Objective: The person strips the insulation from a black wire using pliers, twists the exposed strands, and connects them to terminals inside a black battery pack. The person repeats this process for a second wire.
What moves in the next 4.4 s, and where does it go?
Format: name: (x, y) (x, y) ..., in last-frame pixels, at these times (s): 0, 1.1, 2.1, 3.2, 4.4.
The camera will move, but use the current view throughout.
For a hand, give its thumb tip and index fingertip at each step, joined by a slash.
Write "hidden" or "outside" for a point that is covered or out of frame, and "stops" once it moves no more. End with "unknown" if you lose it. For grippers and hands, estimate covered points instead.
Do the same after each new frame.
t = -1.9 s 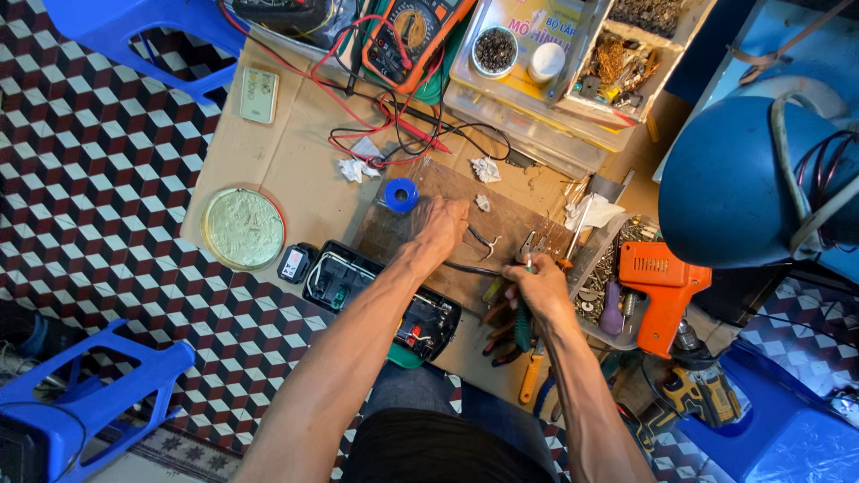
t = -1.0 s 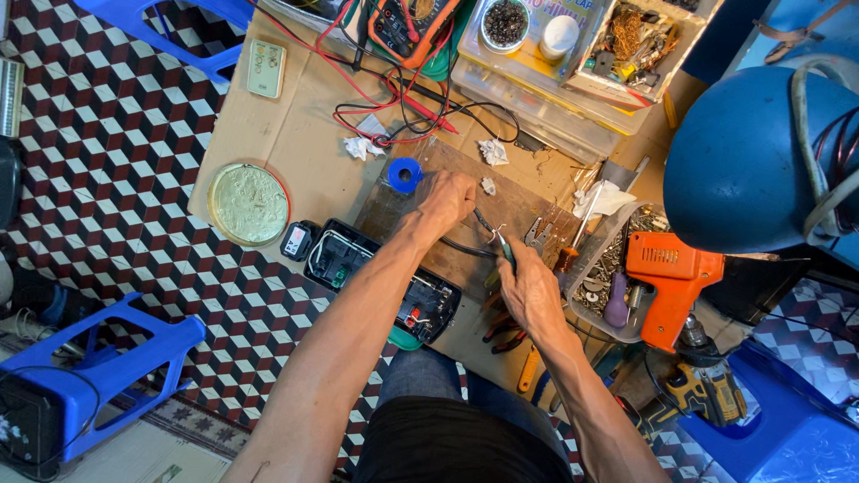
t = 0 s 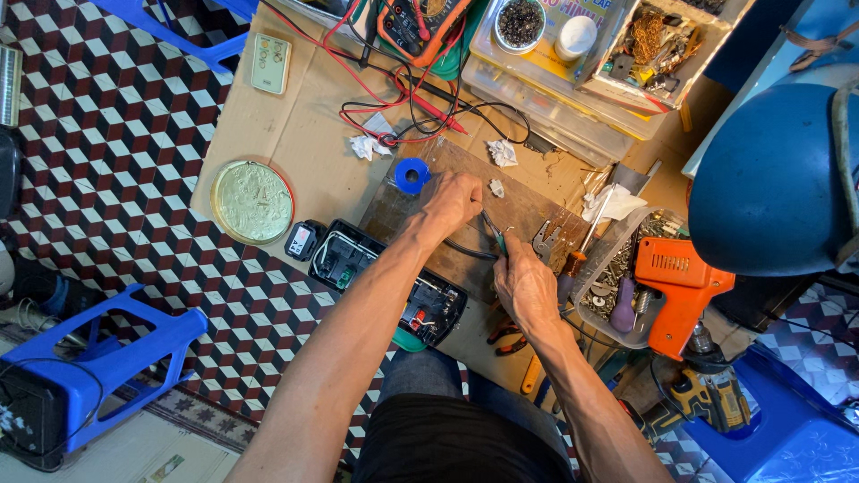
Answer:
right hand: (503, 258)/(505, 237) (506, 255)/(506, 235) (505, 264)/(513, 251) (515, 258)/(520, 257) (521, 267)/(526, 263)

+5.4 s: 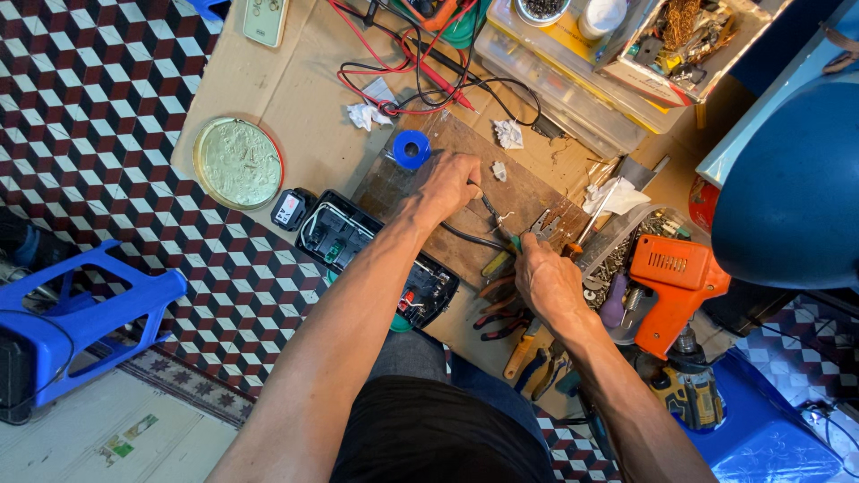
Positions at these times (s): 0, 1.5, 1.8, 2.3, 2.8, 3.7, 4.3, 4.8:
black power cord: (460, 233) (459, 232) (458, 231) (457, 230) (451, 244) (522, 260) (518, 233) (494, 264)
green utility knife: (517, 244) (522, 246) (522, 246) (522, 245) (540, 237) (596, 267) (595, 231) (597, 232)
left hand: (477, 197)/(470, 189) (478, 196)/(471, 186) (479, 194)/(470, 186) (476, 192)/(470, 181) (474, 197)/(463, 189) (623, 207)/(603, 209) (602, 132)/(587, 151) (612, 171)/(610, 153)
right hand: (523, 260)/(528, 254) (523, 255)/(530, 253) (525, 256)/(531, 254) (528, 258)/(530, 253) (551, 230)/(556, 220) (624, 237)/(595, 245) (595, 243)/(568, 257) (627, 237)/(589, 240)

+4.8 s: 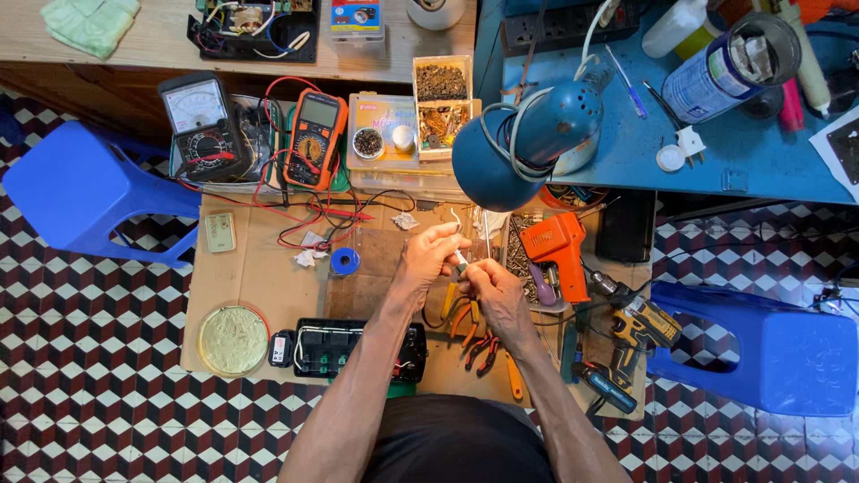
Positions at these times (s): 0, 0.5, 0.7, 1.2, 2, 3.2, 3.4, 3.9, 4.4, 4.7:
black power cord: (432, 322) (440, 319) (451, 315) (444, 315) (435, 308) (419, 310) (429, 310) (436, 341) (450, 344) (470, 286)
green utility knife: (464, 268) (483, 291) (482, 290) (474, 285) (461, 278) (477, 275) (499, 289) (502, 309) (492, 310) (491, 322)
left hand: (456, 235)/(458, 227) (469, 256)/(476, 259) (469, 253)/(477, 257) (452, 255)/(464, 266) (455, 240)/(457, 252) (426, 267)/(432, 265) (440, 270)/(448, 269) (466, 278)/(477, 282) (470, 273)/(483, 275) (472, 270)/(476, 278)
right hand: (476, 262)/(467, 275) (479, 242)/(481, 242) (486, 248)/(485, 250) (481, 265)/(477, 263) (466, 275)/(461, 274) (475, 290)/(482, 267) (495, 291)/(495, 269) (486, 296)/(484, 259) (483, 294)/(479, 268) (481, 284)/(480, 263)

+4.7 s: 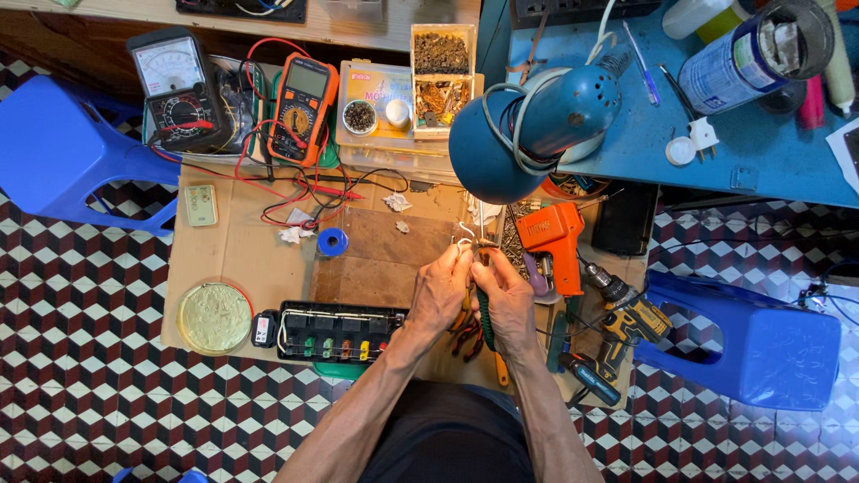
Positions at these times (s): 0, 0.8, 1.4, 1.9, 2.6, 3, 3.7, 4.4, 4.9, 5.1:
black power cord: (464, 268) (442, 332) (438, 328) (455, 267) (415, 311) (401, 277) (415, 336) (437, 365) (432, 332) (429, 318)
green utility knife: (483, 306) (485, 306) (481, 304) (469, 304) (461, 268) (452, 271) stops
left hand: (467, 252)/(471, 260) (456, 255)/(459, 264) (456, 251)/(458, 261) (448, 247)/(452, 265) (412, 261)/(428, 251) (398, 266)/(404, 249) (404, 330)/(414, 315) (407, 346)/(421, 345) (415, 312)/(425, 305) (391, 271)/(399, 277)
right hand: (475, 268)/(476, 245) (470, 272)/(472, 248) (470, 280)/(478, 250) (463, 265)/(462, 246) (452, 262)/(459, 240) (421, 303)/(417, 288) (430, 344)/(424, 339) (458, 371)/(449, 371) (449, 332)/(444, 334) (511, 326)/(505, 314)

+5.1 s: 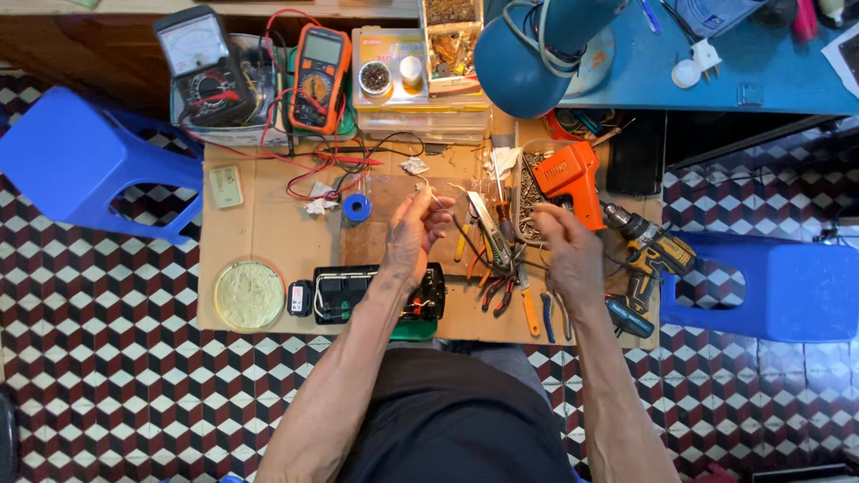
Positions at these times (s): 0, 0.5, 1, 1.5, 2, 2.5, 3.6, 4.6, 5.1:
black power cord: (464, 236) (440, 226) (449, 219) (462, 208) (456, 212) (471, 206) (469, 261) (494, 210) (482, 233)
orange-handled cutting pliers: (479, 264) (479, 264) (485, 250) (481, 264) (527, 288) (475, 204) (495, 202) (508, 214) (516, 206)
left hand: (423, 193)/(430, 201) (421, 168)/(426, 168) (437, 166)/(441, 165) (438, 156)/(440, 159) (444, 153)/(443, 154) (475, 169)/(474, 171) (487, 203)/(491, 213) (493, 195)/(490, 200) (488, 175)/(486, 180)
right hand: (545, 228)/(536, 223) (471, 269)/(479, 266) (474, 251)/(496, 237) (484, 250)/(496, 245) (530, 282)/(516, 286) (479, 215)/(474, 231) (496, 203)/(486, 205) (503, 202)/(497, 207) (513, 210)/(517, 196)

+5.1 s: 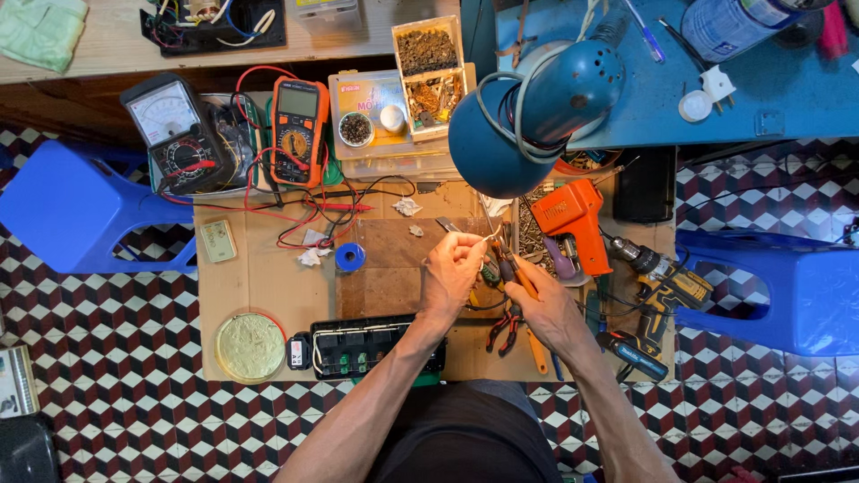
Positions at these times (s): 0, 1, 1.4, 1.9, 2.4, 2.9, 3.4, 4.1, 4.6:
black power cord: (476, 306) (473, 306) (459, 305) (452, 309) (457, 314) (463, 315) (458, 315) stops
orange-handled cutting pliers: (514, 272) (510, 277) (490, 275) (483, 260) (501, 242) (499, 247) (502, 254) (505, 253) (485, 247)
left hand: (481, 243)/(480, 244) (482, 251)/(482, 250) (456, 253)/(454, 254) (449, 250)/(449, 252) (463, 275)/(467, 273) (467, 272)/(474, 272) (467, 272)/(470, 268) (470, 269)/(473, 264) (446, 269)/(453, 273)
right hand: (509, 284)/(516, 259) (496, 282)/(499, 281) (481, 273)/(491, 278) (462, 264)/(471, 270) (488, 248)/(479, 249) (482, 256)/(477, 257) (487, 257)/(483, 257) (488, 255)/(487, 256) (472, 252)/(465, 261)

